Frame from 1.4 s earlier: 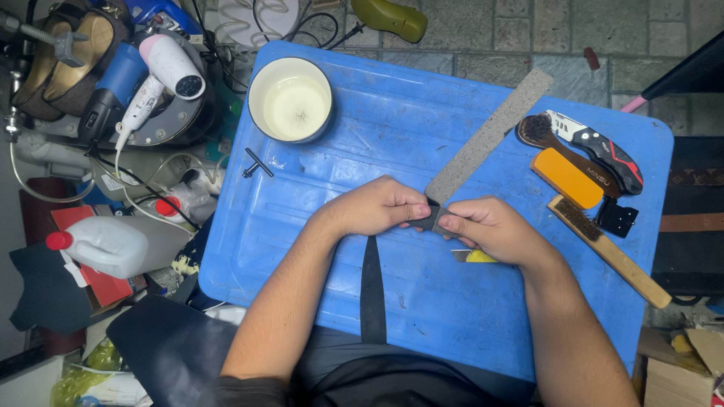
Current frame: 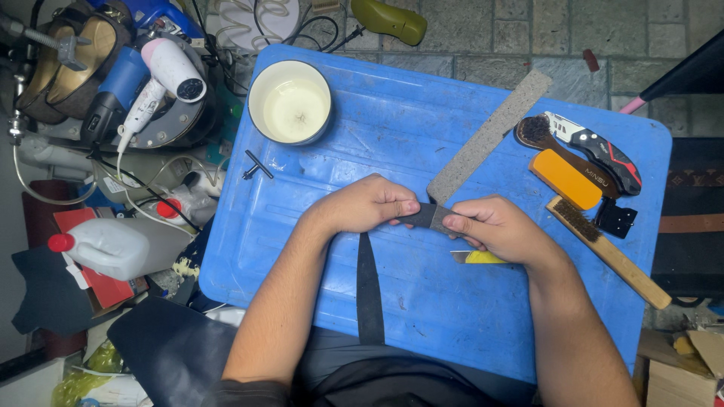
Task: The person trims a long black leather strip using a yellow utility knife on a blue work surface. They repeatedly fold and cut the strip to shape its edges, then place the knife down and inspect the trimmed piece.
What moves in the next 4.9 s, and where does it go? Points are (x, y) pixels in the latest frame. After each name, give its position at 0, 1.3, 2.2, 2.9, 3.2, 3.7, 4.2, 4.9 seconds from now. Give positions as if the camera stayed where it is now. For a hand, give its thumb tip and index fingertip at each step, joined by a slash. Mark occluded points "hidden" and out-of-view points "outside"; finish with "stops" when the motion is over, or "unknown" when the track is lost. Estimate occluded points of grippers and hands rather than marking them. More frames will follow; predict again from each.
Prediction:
long black and grey leather strip: (421, 215) (410, 209) (411, 207) (413, 206) (413, 204) (411, 204) (410, 233) (420, 209)
left hand: (418, 208)/(410, 225) (400, 198)/(392, 220) (402, 196)/(395, 218) (397, 197)/(391, 217) (394, 195)/(388, 215) (391, 194)/(384, 214) (405, 214)/(399, 196) (433, 207)/(433, 199)
right hand: (448, 222)/(452, 240) (456, 221)/(462, 241) (478, 220)/(484, 239) (494, 218)/(499, 237) (498, 218)/(503, 237) (501, 216)/(505, 237) (473, 226)/(471, 231) (469, 217)/(483, 204)

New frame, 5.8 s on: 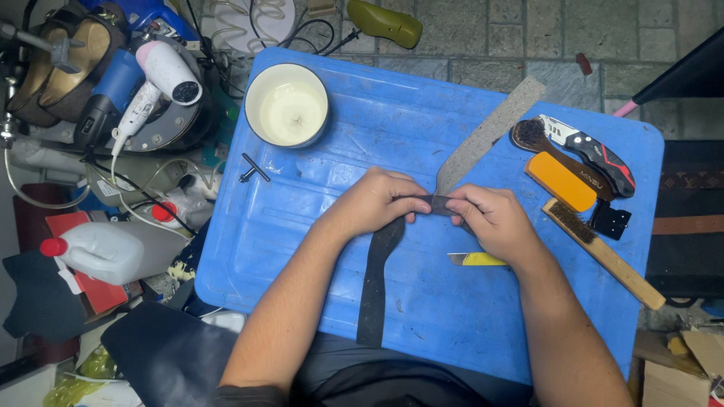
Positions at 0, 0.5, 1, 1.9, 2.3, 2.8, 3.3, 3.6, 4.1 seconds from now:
long black and grey leather strip: (428, 205) (424, 203) (422, 201) (412, 199) (407, 197) (404, 197) (359, 192) (368, 197) (377, 193)
small grey leather scrap: hidden hidden hidden hidden hidden hidden (485, 206) (484, 194) (556, 315)
left hand: (428, 210)/(429, 203) (422, 207)/(425, 204) (415, 205)/(416, 203) (399, 201)/(402, 200) (390, 199)/(394, 198) (383, 198)/(385, 200) (359, 196)/(358, 185) (372, 185)/(363, 182) (373, 173)/(369, 177)
right hand: (451, 204)/(447, 205) (453, 204)/(450, 209) (458, 203)/(456, 208) (471, 201)/(466, 205) (479, 201)/(474, 201) (487, 200)/(480, 201) (496, 193)/(493, 191) (494, 186)/(490, 172) (556, 316)/(542, 306)

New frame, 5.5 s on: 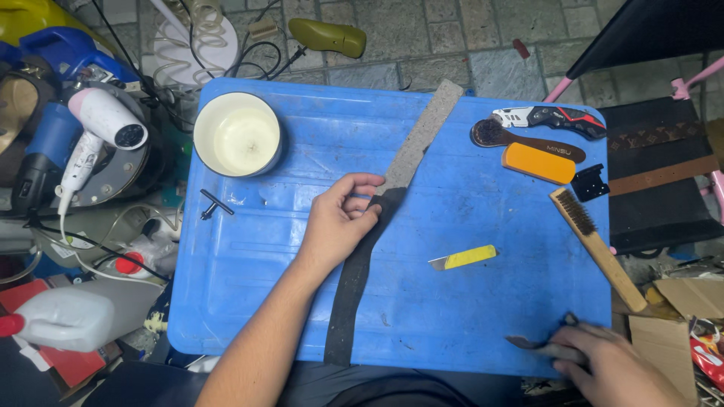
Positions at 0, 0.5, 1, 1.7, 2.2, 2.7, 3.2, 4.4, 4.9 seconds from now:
long black and grey leather strip: (387, 203) (400, 211) (388, 201) (392, 216) (401, 217) (396, 216) (400, 216) (403, 213) (337, 211)
small grey leather scrap: (551, 347) (586, 324) hidden hidden hidden hidden hidden hidden hidden
left hand: (380, 211)/(382, 181) (394, 214)/(390, 179) (386, 204)/(383, 175) (394, 205)/(386, 169) (400, 207)/(392, 161) (395, 202)/(385, 169) (400, 207)/(390, 173) (398, 208)/(398, 177) (339, 184)/(347, 164)
right hand: (551, 366)/(554, 338) (426, 233)/(430, 216) (397, 197)/(396, 188) (406, 194)/(408, 191) (417, 189)/(414, 189) (410, 194)/(408, 179) (408, 195)/(413, 186) (414, 191)/(417, 184) (415, 184)/(414, 153)

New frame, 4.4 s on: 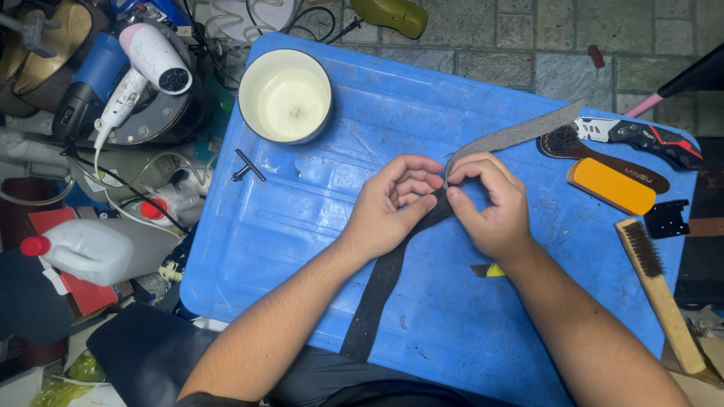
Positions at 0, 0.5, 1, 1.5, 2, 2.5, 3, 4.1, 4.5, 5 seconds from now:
long black and grey leather strip: (437, 210) (365, 196) (403, 195) (429, 209) (448, 216) (453, 214) (447, 217) (453, 221) (450, 228) (450, 227)
left hand: (431, 203)/(437, 170) (372, 167)/(384, 147) (398, 186)/(402, 162) (425, 193)/(428, 172) (438, 205)/(436, 193) (440, 212)/(432, 200) (441, 222)/(426, 211) (436, 216)/(430, 199) (443, 223)/(443, 208) (447, 219)/(441, 208)
right hand: (454, 188)/(459, 180) (453, 180)/(461, 146) (453, 185)/(457, 172) (438, 197)/(429, 184) (453, 215)/(442, 199) (452, 209)/(445, 209) (445, 217)/(444, 214) stops

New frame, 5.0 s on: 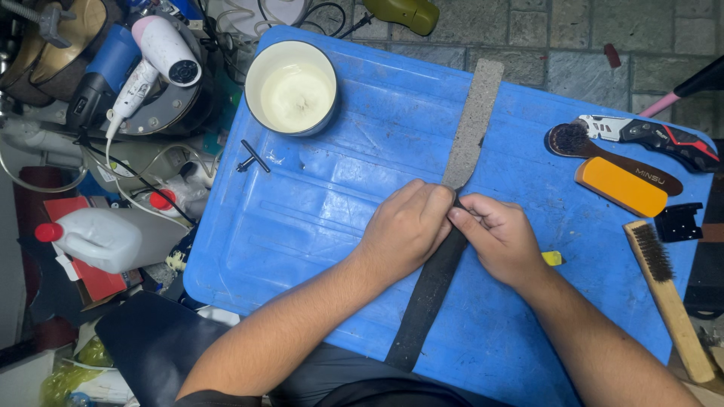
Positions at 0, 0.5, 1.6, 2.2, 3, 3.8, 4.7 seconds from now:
long black and grey leather strip: (454, 224) (454, 219) (453, 213) (461, 214) (457, 208) (460, 214) (459, 225)
left hand: (450, 215)/(444, 203) (444, 211)/(421, 190) (441, 206)/(434, 194) (432, 199)/(430, 185) (447, 204)/(447, 196) (456, 216)/(451, 212) (459, 220)/(457, 214)
right hand: (455, 213)/(448, 214) (453, 217)/(452, 211) (456, 214)/(446, 204) (467, 210)/(453, 201) (459, 211)/(484, 188) (462, 217)/(473, 209) (470, 221)/(474, 211)

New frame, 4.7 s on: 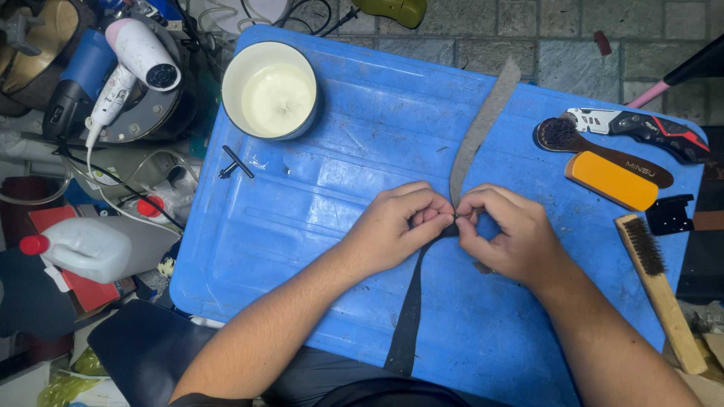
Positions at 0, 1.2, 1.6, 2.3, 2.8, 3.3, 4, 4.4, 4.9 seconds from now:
long black and grey leather strip: (450, 226) (441, 207) (447, 211) (442, 218) (441, 219) (446, 221) stops
yellow utility knife blade: (483, 268) (503, 262) (515, 237) (480, 221) (476, 218) (464, 202) (479, 218) (479, 217) (467, 204)
left hand: (449, 222)/(448, 215) (431, 196)/(434, 191) (439, 208)/(439, 196) (442, 208)/(443, 197) (441, 204)/(443, 193) (444, 206)/(449, 195) stops
right hand: (461, 222)/(465, 212) (485, 278)/(487, 245) (486, 247)/(489, 233) (453, 222)/(459, 191) (451, 218)/(453, 191) (457, 215)/(456, 187) (456, 215)/(458, 190) (456, 211)/(459, 191) (464, 213)/(461, 193)

